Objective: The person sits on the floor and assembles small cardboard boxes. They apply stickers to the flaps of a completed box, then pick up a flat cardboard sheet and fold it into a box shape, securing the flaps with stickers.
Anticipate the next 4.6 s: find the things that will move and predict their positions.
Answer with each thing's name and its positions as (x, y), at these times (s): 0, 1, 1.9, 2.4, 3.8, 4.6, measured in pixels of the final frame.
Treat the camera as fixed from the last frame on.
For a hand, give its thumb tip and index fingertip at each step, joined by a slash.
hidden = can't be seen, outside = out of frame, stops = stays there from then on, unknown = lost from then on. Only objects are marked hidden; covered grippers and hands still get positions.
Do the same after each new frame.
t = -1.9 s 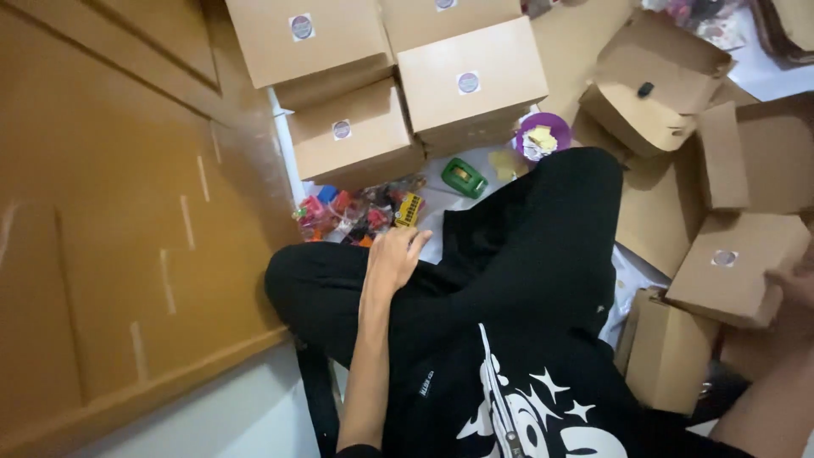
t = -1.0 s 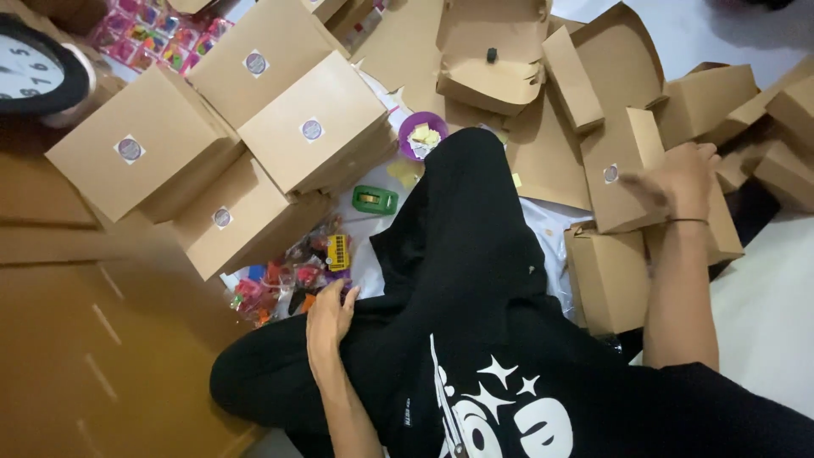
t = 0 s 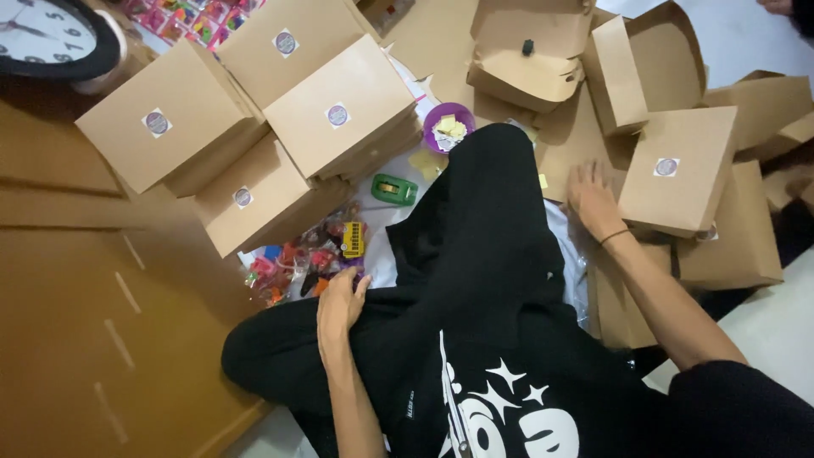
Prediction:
foldable cardboard box sheet: (570, 146) (587, 255) (349, 241) (393, 255) (391, 300) (384, 310)
left hand: (367, 276)/(361, 272) (360, 272)/(429, 242) (302, 384)/(270, 346) (307, 383)/(302, 348) (355, 240)/(352, 238) (355, 242)/(353, 245)

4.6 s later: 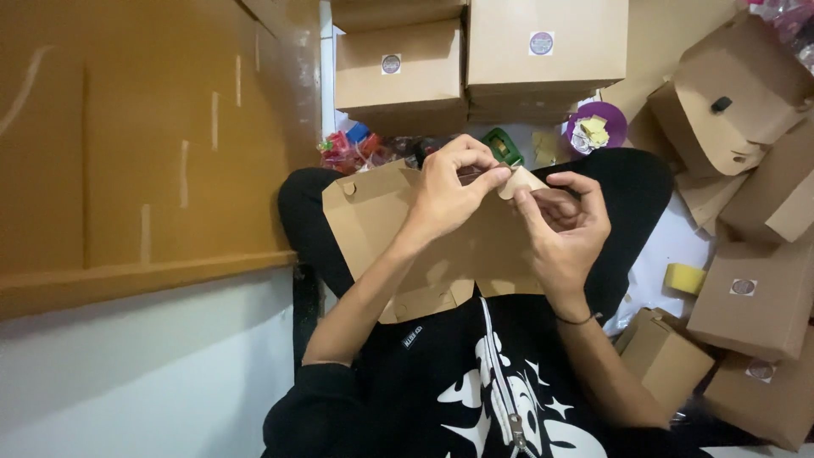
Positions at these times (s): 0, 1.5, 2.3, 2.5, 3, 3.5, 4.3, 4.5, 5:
foldable cardboard box sheet: (458, 252) (451, 261) stops
left hand: (508, 175)/(500, 176) (504, 196)/(505, 194) (507, 200)/(509, 196) (508, 203)/(513, 188) (506, 202)/(513, 173) (508, 204)/(512, 171) (503, 194)/(501, 171) (499, 197)/(502, 173) (488, 187)/(494, 172)
right hand: (519, 192)/(550, 174) (512, 196)/(558, 183) (513, 204)/(568, 184) (514, 201)/(567, 183) (513, 196)/(563, 184) (514, 196)/(559, 192) (508, 197)/(551, 198) (507, 198)/(551, 198) (505, 194)/(531, 163)

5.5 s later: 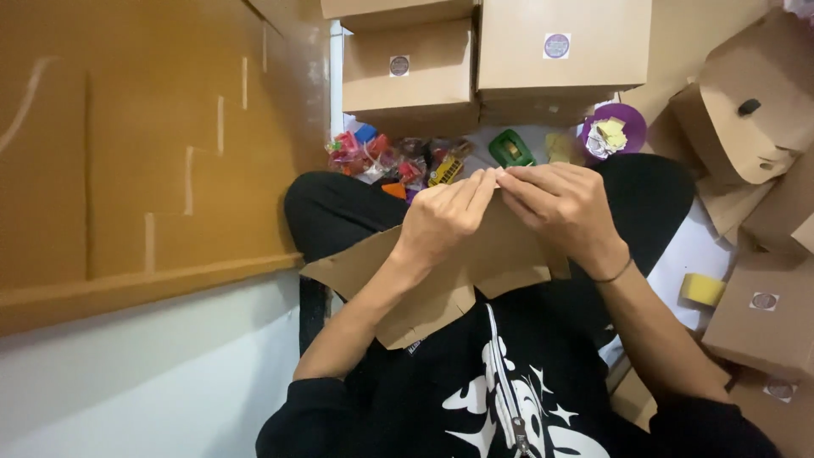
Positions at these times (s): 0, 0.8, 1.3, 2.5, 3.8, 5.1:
foldable cardboard box sheet: (455, 267) (435, 221) (417, 233) (387, 231) (602, 222) (469, 260)
left hand: (482, 185)/(496, 171) (358, 129)/(391, 83) (369, 169)/(343, 134) (476, 193)/(462, 209) (389, 278)/(413, 197) (512, 221)/(500, 217)
right hand: (503, 186)/(498, 174) (553, 166)/(548, 145) (494, 183)/(491, 182) (494, 189)/(487, 184) (752, 182)/(784, 156) (522, 213)/(511, 186)

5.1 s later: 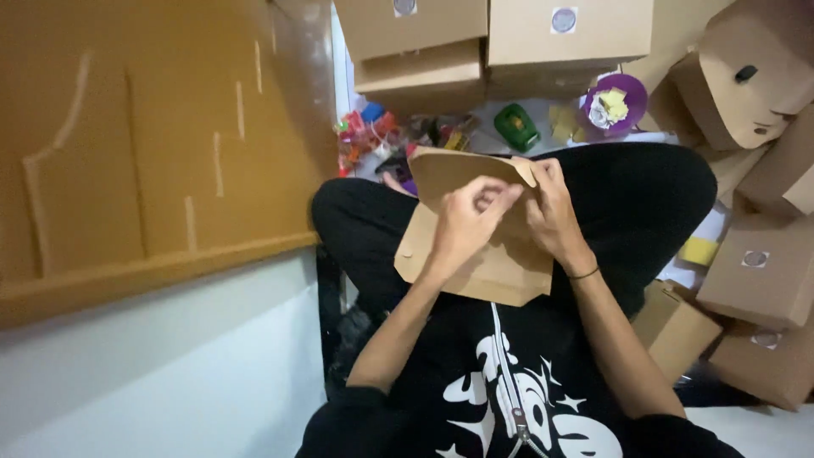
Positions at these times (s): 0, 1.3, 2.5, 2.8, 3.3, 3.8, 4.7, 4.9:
foldable cardboard box sheet: (481, 232) (477, 212) (477, 212) (476, 210) (477, 213) (476, 211) (474, 205) (470, 204)
left hand: (521, 193)/(509, 190) (528, 174)/(524, 179) (519, 179)/(513, 182) (515, 178)/(512, 178) (528, 180)/(531, 178) (520, 180)/(520, 177) (530, 176)/(522, 194) (535, 182)/(529, 192)
right hand: (528, 186)/(517, 160) (536, 174)/(538, 170) (529, 173)/(533, 167) (526, 174)/(529, 169) (535, 170)/(534, 169) (521, 181)/(530, 170) (518, 185)/(532, 170) (525, 181)/(536, 170)

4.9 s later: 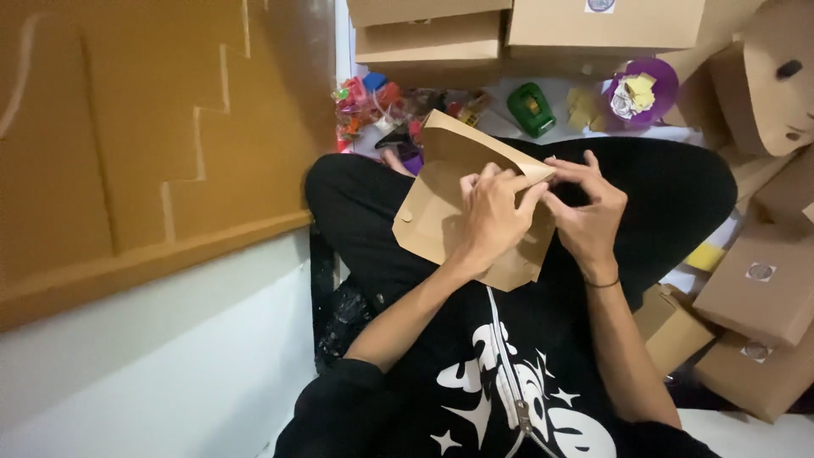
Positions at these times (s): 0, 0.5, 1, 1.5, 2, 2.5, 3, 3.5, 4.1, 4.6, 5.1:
foldable cardboard box sheet: (473, 204) (475, 198) (481, 193) (509, 182) (529, 166) (524, 193) (540, 215) (552, 224) (555, 234) (557, 231) (556, 227)
left hand: (546, 188)/(537, 196) (552, 188)/(538, 196) (557, 192)/(544, 198) (457, 156)/(452, 109) (462, 139)/(462, 71) (416, 142)/(415, 13) (425, 92)/(482, 50) (428, 47)/(481, 88) (444, 40)/(484, 91) (442, 46)/(462, 82) (413, 67)/(496, 40)
right hand: (535, 185)/(548, 175) (538, 192)/(551, 169) (541, 195)/(553, 170) (594, 161)/(607, 134) (658, 102)/(659, 120) (650, 96)/(643, 107) (680, 117)/(659, 62) (727, 146)/(687, 85) (744, 150)/(683, 121) (789, 103)/(709, 102) (774, 87)/(710, 87)

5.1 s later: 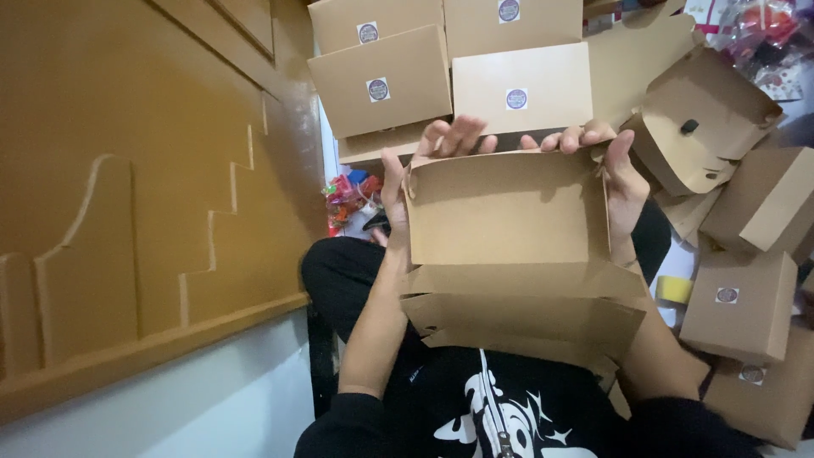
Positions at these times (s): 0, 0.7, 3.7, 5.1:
foldable cardboard box sheet: (513, 258) (502, 263) (531, 189) (499, 169)
left hand: (382, 154)/(439, 129) (407, 154)/(425, 166) (422, 224)/(448, 217) (418, 169)/(440, 175)
right hand: (635, 137)/(592, 142) (604, 138)/(569, 150) (591, 197)/(602, 212) (606, 233)/(593, 235)

